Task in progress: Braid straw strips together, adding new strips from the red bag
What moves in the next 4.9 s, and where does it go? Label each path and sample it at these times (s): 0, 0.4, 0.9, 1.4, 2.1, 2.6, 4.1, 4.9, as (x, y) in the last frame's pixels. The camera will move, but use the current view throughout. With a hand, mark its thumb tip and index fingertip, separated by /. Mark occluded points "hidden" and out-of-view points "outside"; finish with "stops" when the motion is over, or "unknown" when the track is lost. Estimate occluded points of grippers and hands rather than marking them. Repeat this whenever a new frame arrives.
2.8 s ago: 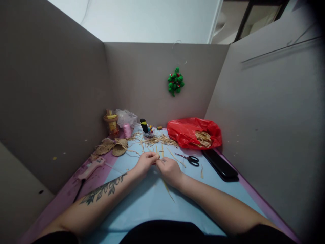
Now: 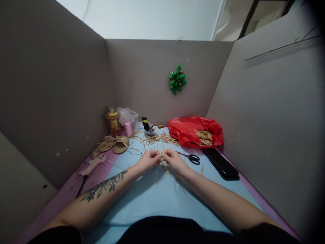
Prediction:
left hand: (163, 156)/(162, 161) (161, 158)/(159, 161) (163, 156)/(161, 160) (162, 155)/(160, 159) (161, 155)/(159, 158) (160, 156)/(159, 158) (161, 151)/(158, 155) (161, 152)/(159, 155)

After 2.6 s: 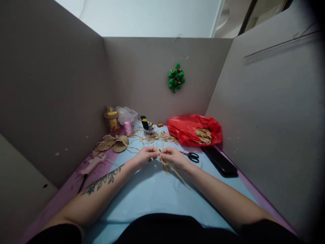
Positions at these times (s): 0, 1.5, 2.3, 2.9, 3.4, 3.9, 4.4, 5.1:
straw braid with loose ends: (160, 154) (158, 153) (160, 153) (168, 151) (168, 151) (168, 151) (166, 154) (164, 156)
single straw strip: (165, 165) (165, 165) (165, 165) (165, 165) (165, 165) (163, 161) (153, 153) (154, 149)
left hand: (159, 154)/(158, 156) (160, 150)/(157, 154) (160, 150)/(158, 153) (159, 158)/(161, 159) (162, 158)/(163, 159) (160, 152)/(161, 154) (150, 137)/(146, 139) (146, 144)/(147, 142)
right hand: (160, 156)/(161, 157) (158, 154)/(160, 153) (161, 151)/(164, 155) (170, 146)/(173, 149) (171, 146)/(173, 149) (171, 147)/(173, 148) (166, 153)/(164, 152) (164, 155)/(165, 157)

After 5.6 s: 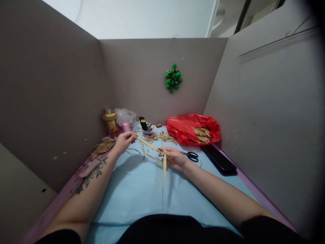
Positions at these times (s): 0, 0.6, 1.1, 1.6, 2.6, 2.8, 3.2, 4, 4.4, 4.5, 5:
straw braid with loose ends: (165, 155) (160, 156) (159, 157) (160, 159) (159, 159) (158, 158) (159, 158) stops
single straw strip: (149, 145) (167, 169) (169, 173) (171, 175) hidden hidden hidden hidden hidden hidden hidden
left hand: (135, 136)/(136, 137) (155, 156)/(155, 156) (159, 158)/(156, 156) (161, 160)/(157, 153) (155, 156)/(155, 157) (157, 159)/(157, 160) (161, 159)/(158, 160) (162, 160)/(159, 157) (162, 159)/(160, 158) (162, 161)/(160, 158) (161, 160)/(158, 163)
right hand: (164, 153)/(161, 152) (159, 154)/(163, 158) (157, 157)/(162, 160) (157, 159)/(161, 162) stops

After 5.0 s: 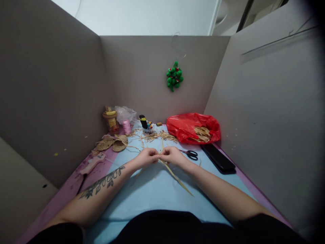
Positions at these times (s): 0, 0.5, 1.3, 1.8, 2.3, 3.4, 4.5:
left hand: (160, 158)/(157, 161) (161, 152)/(157, 157) (157, 148)/(155, 152) (159, 151)/(156, 156) (153, 145)/(152, 150) (158, 148)/(156, 153) (157, 149)/(153, 152)
right hand: (159, 158)/(162, 159) (161, 151)/(163, 153) (163, 146)/(160, 150) (161, 150)/(164, 153) (162, 158)/(163, 157) (163, 159)/(157, 157) (160, 159)/(154, 158)

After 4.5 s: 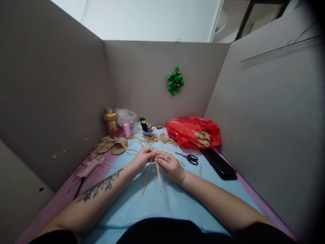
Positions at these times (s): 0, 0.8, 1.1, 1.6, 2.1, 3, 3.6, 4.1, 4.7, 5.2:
straw braid with loose ends: (156, 157) (158, 156) (156, 157) (157, 155) (157, 156) (157, 154) (157, 154) (157, 155) (162, 157) (164, 158)
left hand: (157, 153)/(153, 156) (158, 153)/(155, 157) (159, 155)/(155, 157) (157, 151)/(154, 155) (158, 152)/(155, 156) (157, 153)/(155, 157) (157, 155)/(156, 159) (155, 156)/(156, 158) (158, 163)/(160, 163) (164, 165)/(164, 163)
right hand: (160, 163)/(154, 162) (161, 156)/(162, 160) (155, 161)/(155, 164) (159, 152)/(160, 154) (157, 159)/(157, 162) (157, 155)/(159, 158) (158, 154)/(160, 157) (159, 154)/(161, 158) (160, 157)/(161, 159) (161, 155)/(164, 156)

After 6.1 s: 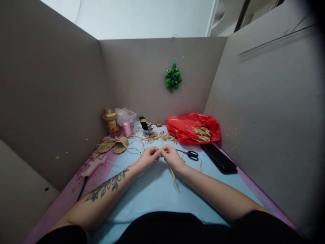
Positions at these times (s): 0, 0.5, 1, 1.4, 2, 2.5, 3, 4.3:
straw braid with loose ends: (161, 152) (158, 151) (157, 150) (158, 150) (160, 152) (158, 153) (154, 149) (155, 147)
left hand: (161, 152)/(159, 156) (157, 147)/(155, 152) (157, 147)/(156, 152) (157, 148)/(156, 153) (160, 151)/(156, 155) (160, 151)/(156, 154) (157, 143)/(154, 148) (156, 148)/(154, 150)
right hand: (160, 150)/(161, 152) (158, 151)/(161, 154) (159, 152)/(160, 155) (162, 148)/(160, 152) (162, 153)/(165, 155) (160, 158)/(158, 161) (156, 157)/(155, 152) (155, 149)/(156, 151)

